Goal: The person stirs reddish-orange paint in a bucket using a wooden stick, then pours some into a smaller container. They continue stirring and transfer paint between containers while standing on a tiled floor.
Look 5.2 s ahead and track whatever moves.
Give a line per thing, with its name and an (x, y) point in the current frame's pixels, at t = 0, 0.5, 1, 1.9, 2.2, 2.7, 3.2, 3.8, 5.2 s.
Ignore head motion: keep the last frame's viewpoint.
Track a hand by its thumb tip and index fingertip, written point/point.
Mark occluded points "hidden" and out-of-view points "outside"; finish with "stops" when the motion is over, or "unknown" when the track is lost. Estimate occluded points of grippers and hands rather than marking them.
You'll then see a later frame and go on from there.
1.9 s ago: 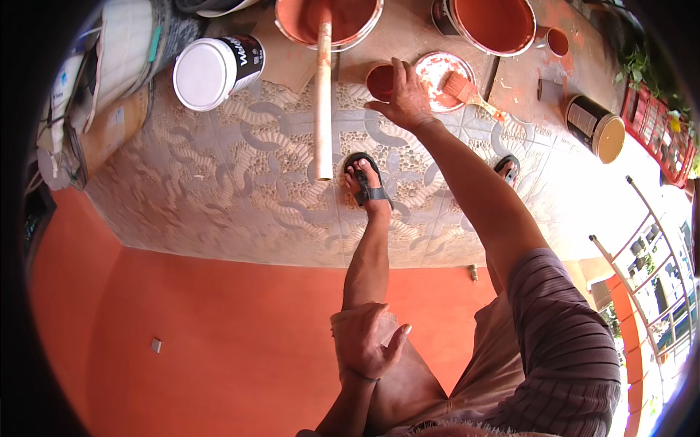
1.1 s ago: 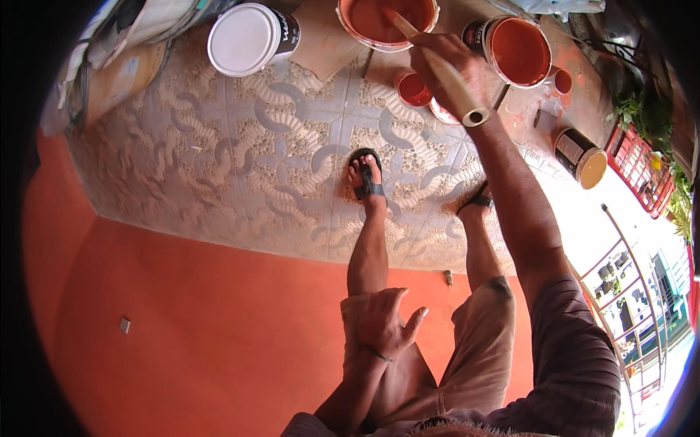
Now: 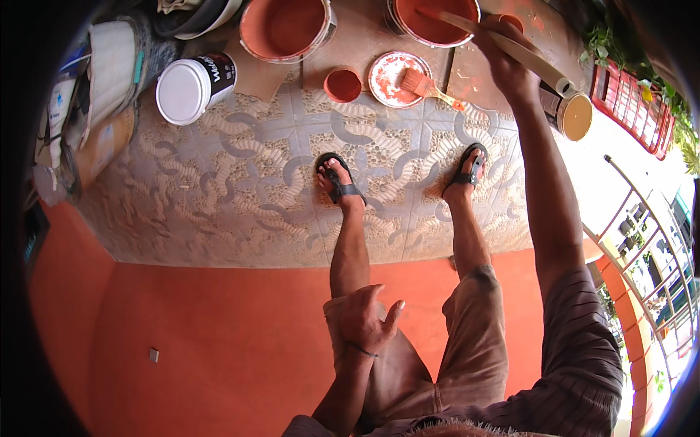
long pale hollow stirring stick: (505, 46) (503, 26) (512, 16) (527, 18) (513, 20) (531, 20) (519, 34) (544, 27) (506, 51)
left hand: (404, 302)/(384, 288) (410, 280)/(393, 261) (443, 234)/(431, 214) (445, 227)/(432, 207) (443, 227)/(431, 209) (446, 226)/(434, 208) (444, 229)/(431, 210) (446, 231)/(435, 213) (450, 226)/(437, 208)
right hand: (479, 33)/(480, 24) (468, 22)/(472, 20) (469, 6)/(470, 7) (477, 3)/(480, 3) (471, 11)/(472, 12) (489, 7)/(488, 9) (484, 23)/(484, 26) (472, 1)/(476, 2) (482, 35)/(479, 31)

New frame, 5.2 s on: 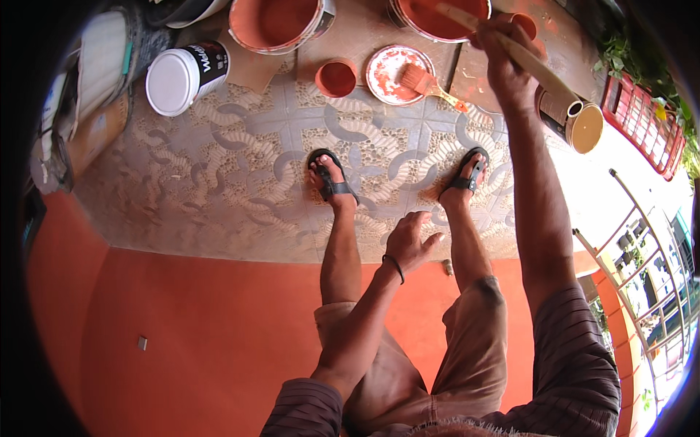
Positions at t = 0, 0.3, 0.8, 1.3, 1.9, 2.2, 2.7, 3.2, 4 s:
long pale hollow stirring stick: (512, 49) (505, 70) (504, 44) (517, 64) (537, 40) (513, 47) (531, 43) (519, 51) (542, 70)
open paint bucket with orange-coated interior: (281, 22) (281, 22) (281, 22) (281, 22) (281, 22) (281, 22) (277, 20) (274, 32) outside
left hand: (441, 235)/(428, 215) (440, 234)/(427, 214) (433, 228)/(420, 210) (240, 63)/(256, 70) (308, 147)/(319, 148) (267, 105)/(277, 108) (253, 40)/(256, 39) (248, 57)/(229, 62) (388, 14)/(359, 13)
right hand: (486, 30)/(483, 26) (481, 55)/(484, 51) (482, 27)/(484, 24) (495, 46)/(493, 43) (504, 13)/(501, 10) (490, 29)/(490, 27) (500, 22)/(495, 16) (495, 31)/(493, 26) (514, 37)/(517, 38)

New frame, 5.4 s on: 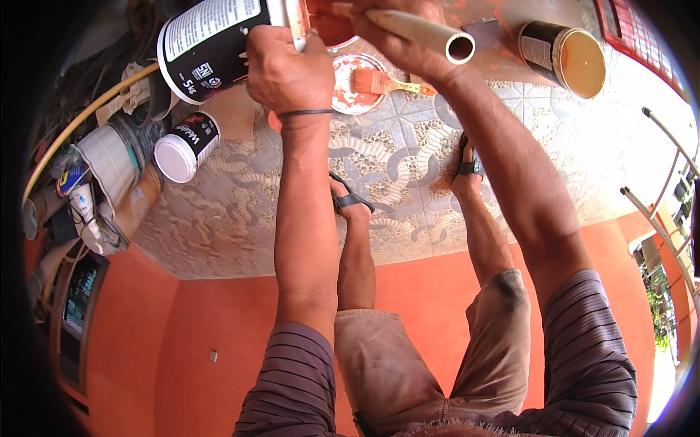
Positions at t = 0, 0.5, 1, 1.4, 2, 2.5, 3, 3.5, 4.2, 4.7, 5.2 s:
long pale hollow stirring stick: (399, 24) (403, 4) outside outside (408, 31) (383, 18) (382, 19) outside outside outside outside
open paint bucket with orange-coated interior: (235, 38) (217, 83) (200, 139) (209, 110) (213, 116) stops
left hand: (310, 32)/(287, 37) (218, 103)/(205, 109) (209, 161)/(207, 156) (218, 127)/(215, 125) (281, 188)/(288, 189) (366, 200)/(380, 201) (181, 172)/(192, 166) (198, 170)/(199, 170) (430, 226)/(419, 230) (452, 238)/(446, 238) (450, 248)/(446, 238)
right hand: (362, 16)/(370, 14) outside (356, 2)/outside (360, 1)/outside (364, 30)/(367, 30) (347, 25)/(349, 19) (353, 19)/(354, 14) outside outside outside outside

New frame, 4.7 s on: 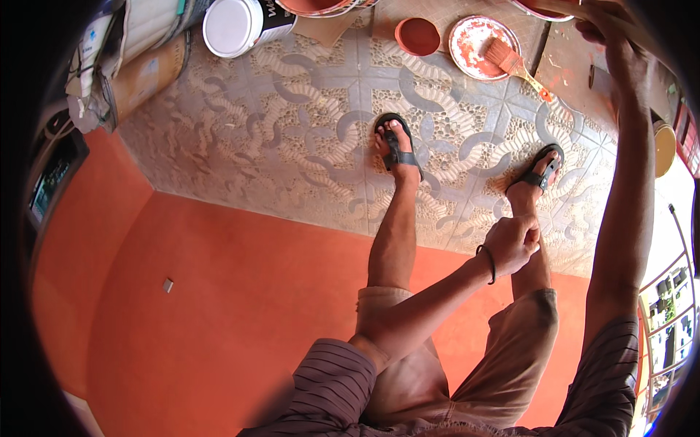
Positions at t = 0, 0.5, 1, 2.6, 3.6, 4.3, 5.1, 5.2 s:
long pale hollow stirring stick: (629, 28) (613, 11) hidden hidden (626, 41) (623, 70) (615, 57) (625, 54)
left hand: (537, 240)/(531, 237) (529, 249)/(528, 237) (523, 247)/(524, 232) (519, 247)/(520, 230) (525, 246)/(526, 228) (521, 242)/(522, 225) stops
right hand: (598, 4)/(596, 2) outside (548, 20)/(544, 15) unknown

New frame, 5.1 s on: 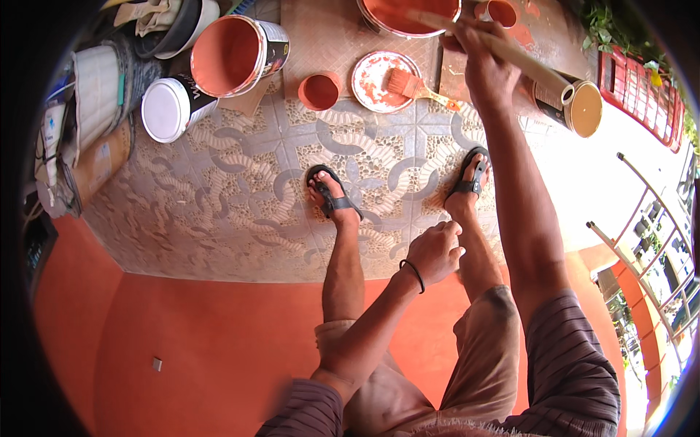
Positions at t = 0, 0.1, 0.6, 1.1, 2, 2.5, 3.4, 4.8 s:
long pale hollow stirring stick: (494, 46) (505, 37) (499, 60) (483, 58) (450, 12) (489, 24) (491, 45) (491, 45)
black-labelled paint bucket with cream interior: (571, 107) (571, 107) (571, 107) (571, 107) (571, 107) (571, 107) (571, 107) (461, 209)
left hand: (458, 248)/(455, 232) (458, 248)/(455, 232) (457, 250)/(454, 234) (458, 250)/(457, 234) (453, 251)/(453, 234) (457, 248)/(455, 232) (460, 245)/(458, 230) (443, 272)/(438, 239)
right hand: (465, 29)/(464, 27) (473, 20)/(471, 17) (459, 34)/(459, 32) (451, 39)/(450, 32) (428, 14)/(434, 8) (463, 7)/(465, 6) (483, 66)/(484, 53) (473, 239)/(460, 240)

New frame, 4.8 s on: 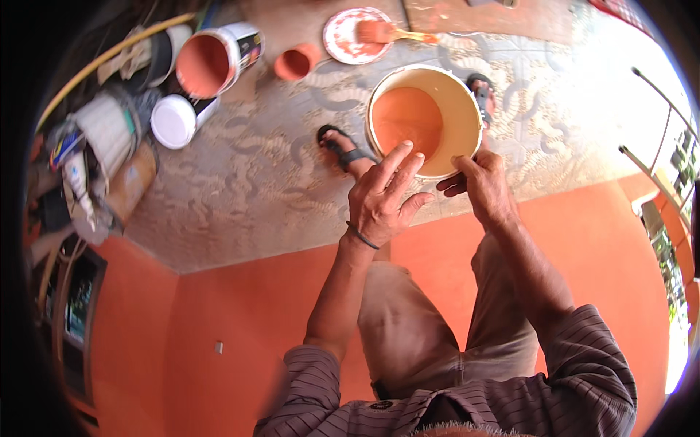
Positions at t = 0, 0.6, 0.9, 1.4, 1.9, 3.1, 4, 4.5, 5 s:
black-labelled paint bucket with cream interior: (424, 122) (199, 168) (176, 162) (176, 147) (186, 140) (187, 139) (426, 107) outside outside
left hand: (430, 191)/(414, 158) (247, 194)/(229, 202) (202, 172)/(187, 178) (180, 140)/(171, 137) (179, 129)/(174, 125) (180, 125)/(172, 125) (415, 169)/(407, 156) (542, 18)/(541, 5) (548, 21)/outside
right hand: (459, 154)/(450, 158) (306, 177)/(329, 156) (402, 210)/(421, 190) (409, 214)/(422, 202) (408, 213)/(421, 202) (406, 210)/(419, 197) (406, 231)/(414, 216) (428, 220)/(429, 204) (434, 210)/(434, 191)

